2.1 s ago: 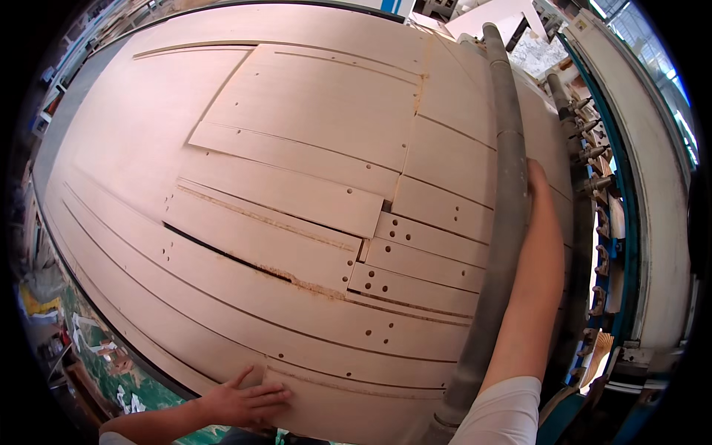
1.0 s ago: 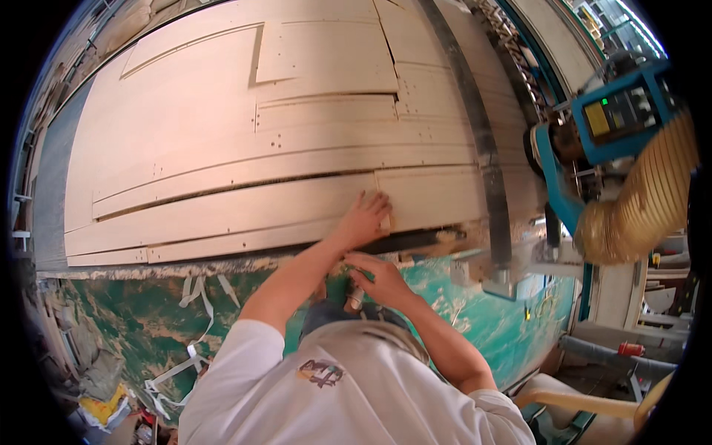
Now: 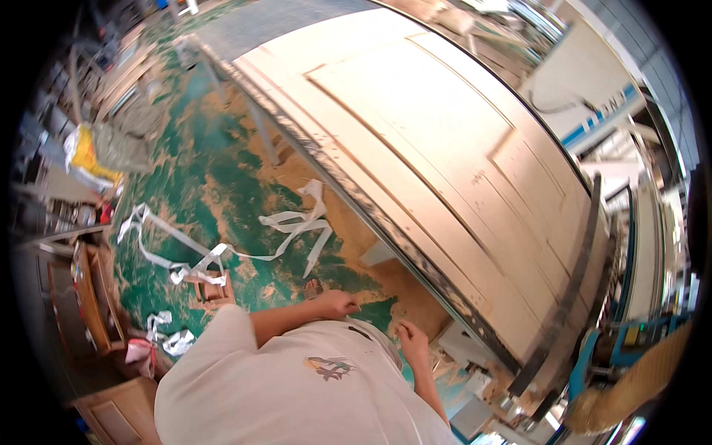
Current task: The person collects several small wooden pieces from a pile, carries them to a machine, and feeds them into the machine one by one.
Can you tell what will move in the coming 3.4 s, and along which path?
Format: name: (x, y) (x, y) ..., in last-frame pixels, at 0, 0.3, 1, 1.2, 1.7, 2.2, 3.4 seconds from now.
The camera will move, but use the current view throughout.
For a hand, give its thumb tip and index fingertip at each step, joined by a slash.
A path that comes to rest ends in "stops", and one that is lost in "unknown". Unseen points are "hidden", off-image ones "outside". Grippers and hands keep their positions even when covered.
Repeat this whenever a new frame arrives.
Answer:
left hand: (354, 306)/(353, 304) (209, 255)/(214, 261) (195, 244)/(196, 248) (191, 222)/(193, 228) (147, 135)/(148, 140) (148, 126)/(148, 131) (152, 60)/(153, 62)
right hand: (401, 328)/(400, 323) (320, 249)/(322, 244) (219, 123)/(220, 125) (202, 107)/(203, 109) (175, 80)/(176, 82) (173, 41)/(174, 44) (182, 22)/(183, 24)

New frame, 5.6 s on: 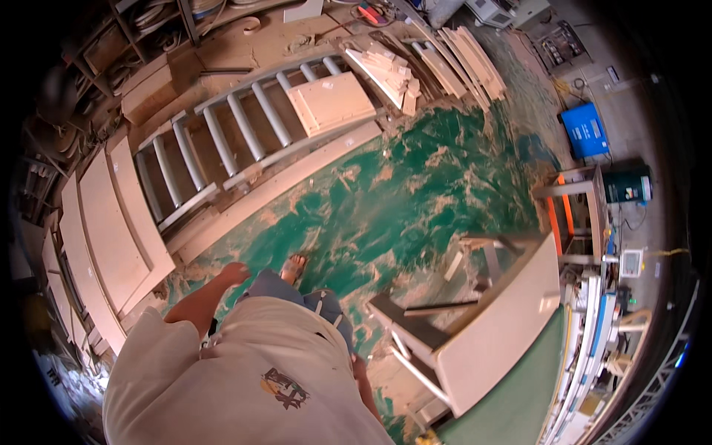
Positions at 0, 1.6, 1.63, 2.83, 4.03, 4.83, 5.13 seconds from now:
wide wooden board with corner holes: hidden (391, 50) (391, 50) (391, 50) (374, 54) (409, 66) (407, 60)
short drilled wooden piece with label: hidden hidden hidden hidden (391, 40) (403, 88) (402, 76)
left hand: (248, 276)/(246, 269) (380, 81)/(388, 87) (379, 80)/(387, 86) (380, 80)/(379, 90) (371, 55)/(368, 58) (403, 92)/(395, 100) (400, 79)/(386, 87)
right hand: (347, 355)/(347, 350) (399, 74)/(395, 81) (399, 74)/(394, 82) (386, 60)/(387, 49) (387, 51)/(380, 43) (413, 56)/(413, 57) (415, 56)/(412, 59)

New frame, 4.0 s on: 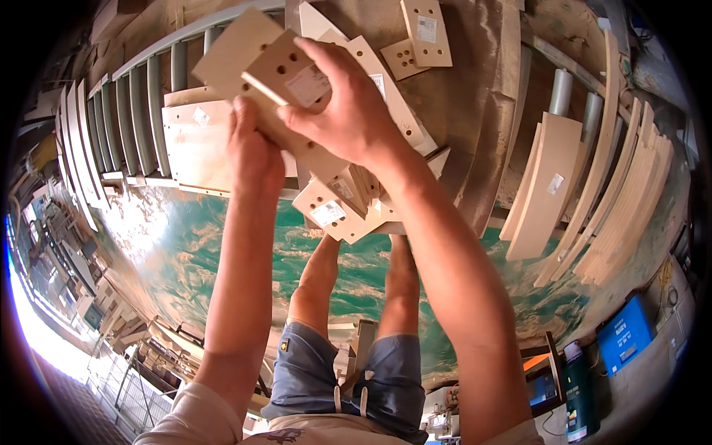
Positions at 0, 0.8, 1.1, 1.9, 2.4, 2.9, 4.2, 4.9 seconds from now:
wide wooden board with corner holes: (261, 89) (492, 105) (478, 96) stops
short drilled wooden piece with label: (291, 76) (327, 210) (323, 196) (334, 203) stops
small square wooden piece with label: hidden (524, 101) (476, 124) (400, 193) (401, 198) (413, 265) (443, 239) (477, 207)
small plain wooden piece: (395, 200) (395, 200) (395, 200) (401, 204) (404, 205) (429, 255) (450, 229) (486, 198)
left hand: (248, 95)/(264, 84) (326, 215)/(308, 210) (328, 191)/(293, 179) (342, 194)/(316, 163) (301, 218)/(294, 209) (395, 259)/(401, 248) (422, 241)/(408, 221) (414, 217)/(382, 211)
right hand: (294, 105)/(314, 40) (518, 96)/(525, 95) (496, 119)/(489, 115) (395, 206)/(412, 176) (397, 213)/(420, 178) (428, 280)/(409, 249) (454, 244)/(457, 228) (480, 209)/(487, 204)

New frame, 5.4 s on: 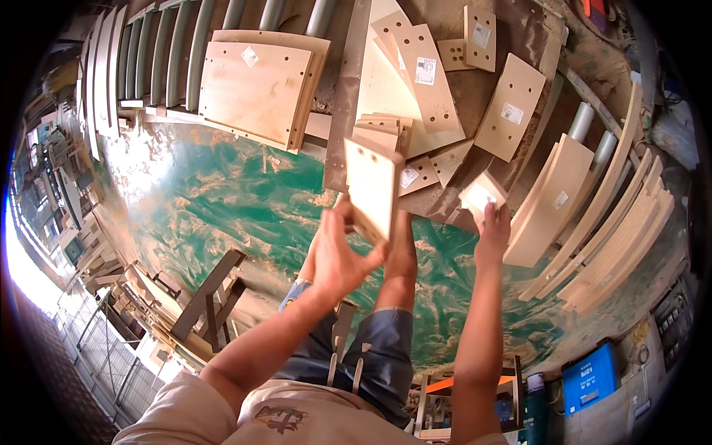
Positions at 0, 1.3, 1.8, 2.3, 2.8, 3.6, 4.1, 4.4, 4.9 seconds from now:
stack of small drilled wooden pieces: (380, 133) (380, 133) (380, 133) (380, 133) (380, 133) (368, 147) (370, 146) (390, 155) (432, 320)
small square wooden piece with label: (483, 197) (493, 118) (468, 66) (464, 67) (481, 79) (361, 189) (363, 199) (375, 209) (382, 321)
small plain wooden piece: (494, 187) (502, 108) hidden hidden hidden hidden hidden hidden hidden
oblong drilled wooden piece with label: (373, 187) (375, 152) (375, 152) hidden hidden hidden hidden hidden hidden
oblong drilled wooden piece with label: (479, 38) (483, 46) (340, 152) (368, 158) (368, 171) (369, 141) (365, 144) (386, 152) (426, 279)
small wooden piece with two holes: (453, 55) (453, 55) (453, 55) (453, 66) (468, 79) hidden hidden hidden hidden
left hand: (388, 244)/(355, 208) (498, 29)/outside (358, 180)/(317, 117) (384, 177)/(342, 132) (331, 124)/(356, 129) (373, 132)/(398, 141) (363, 144)/(389, 154) (365, 142)/(391, 154) (415, 247)/(434, 260)
right hand: (494, 202)/(495, 194) (499, 120)/(507, 110) (467, 73)/(454, 29) (468, 85)/(448, 32) (476, 83)/(490, 52) (372, 184)/(414, 156) (412, 139)/(397, 129) (422, 155)/(405, 142) (446, 293)/(426, 266)

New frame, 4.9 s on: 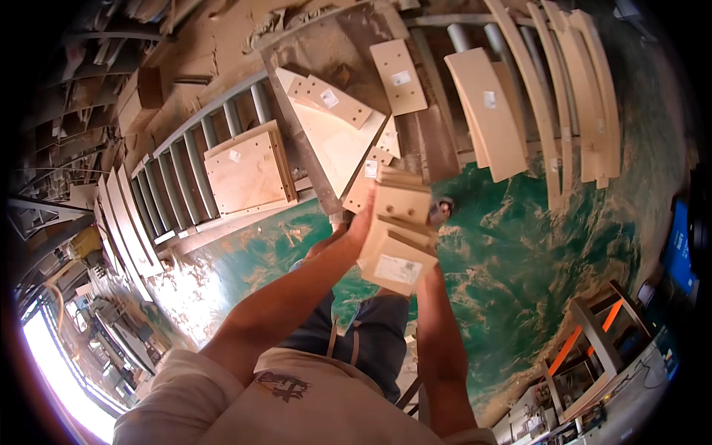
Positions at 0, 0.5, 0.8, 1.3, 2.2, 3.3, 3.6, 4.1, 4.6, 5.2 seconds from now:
stack of small drilled wooden pieces: (400, 211) (550, 367) (577, 390) (581, 409) (581, 419) (582, 424) stops
small square wooden piece with label: (398, 266) (528, 382) (564, 393) (577, 407) (579, 418) (583, 434) (575, 438) (554, 428) stops
oblong drilled wooden piece with label: (400, 206) (565, 354) (592, 381) (590, 406) (587, 416) hidden hidden hidden hidden hidden
left hand: (373, 186)/(404, 195) (565, 336)/(559, 341) (600, 372)/(588, 382) (594, 400)/(582, 411) (587, 412)/(582, 417) (581, 433)/(587, 433) (572, 437)/(577, 439) (552, 430)/(558, 430) (557, 424)/(558, 420) (564, 422)/(565, 417)
right hand: (429, 210)/(406, 206) (554, 355)/(540, 337) (576, 384)/(574, 369) (576, 406)/(580, 398) unknown

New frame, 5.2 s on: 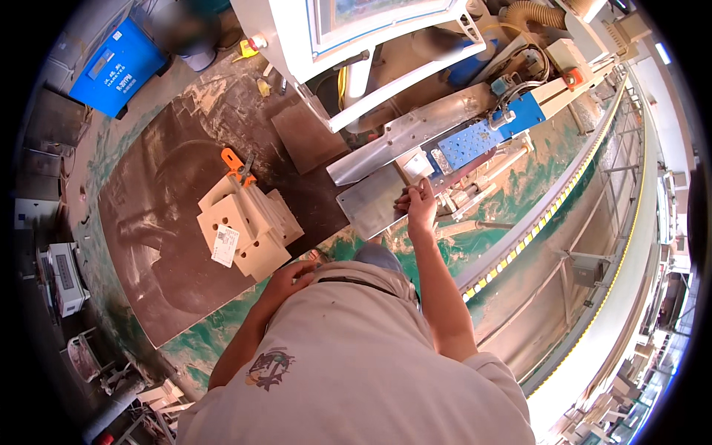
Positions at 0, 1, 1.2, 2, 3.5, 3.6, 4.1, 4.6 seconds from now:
small square wooden piece with label: (415, 166) (411, 170) (411, 170) (413, 168) (419, 165) (429, 158) hidden hidden
left hand: (314, 276)/(313, 264) (344, 242)/(342, 232) (343, 241)/(341, 232) (340, 243)/(337, 233) (342, 245)/(339, 236) (345, 243)/(344, 234) (356, 232)/(355, 226) (369, 227)/(367, 222)
right hand: (412, 188)/(410, 186) (412, 195)/(418, 179) (413, 195)/(419, 179) (410, 196)/(419, 184) (405, 199)/(421, 187) (420, 188)/(432, 177) (463, 162)/(462, 155) (482, 151)/(479, 143)

